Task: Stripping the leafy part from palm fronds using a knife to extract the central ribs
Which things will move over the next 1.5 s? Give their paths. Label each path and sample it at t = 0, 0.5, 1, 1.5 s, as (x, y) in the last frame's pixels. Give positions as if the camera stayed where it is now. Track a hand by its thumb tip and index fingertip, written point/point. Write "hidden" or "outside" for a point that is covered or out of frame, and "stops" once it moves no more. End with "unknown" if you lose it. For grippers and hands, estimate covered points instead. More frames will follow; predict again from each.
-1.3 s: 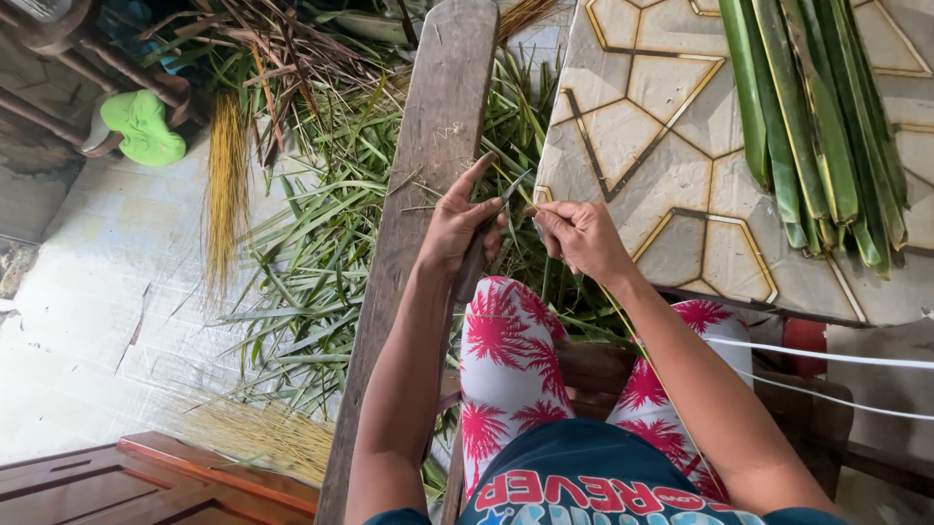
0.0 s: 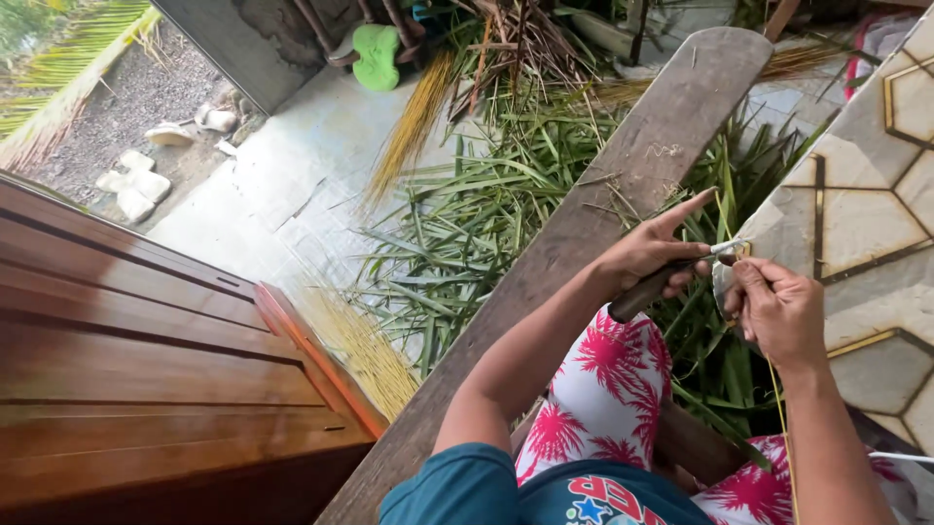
knife with dark handle: (674, 271) (572, 231) (582, 251) (544, 232)
thin yellow palm rib: (778, 397) (724, 360) (704, 358) (705, 355)
left hand: (707, 251)/(714, 192) (588, 188)/(593, 172) (603, 232)/(591, 171) (557, 197)/(561, 173)
right hand: (738, 263)/(721, 268) (656, 239)/(641, 236) (633, 229)/(620, 234) (627, 236)/(615, 237)

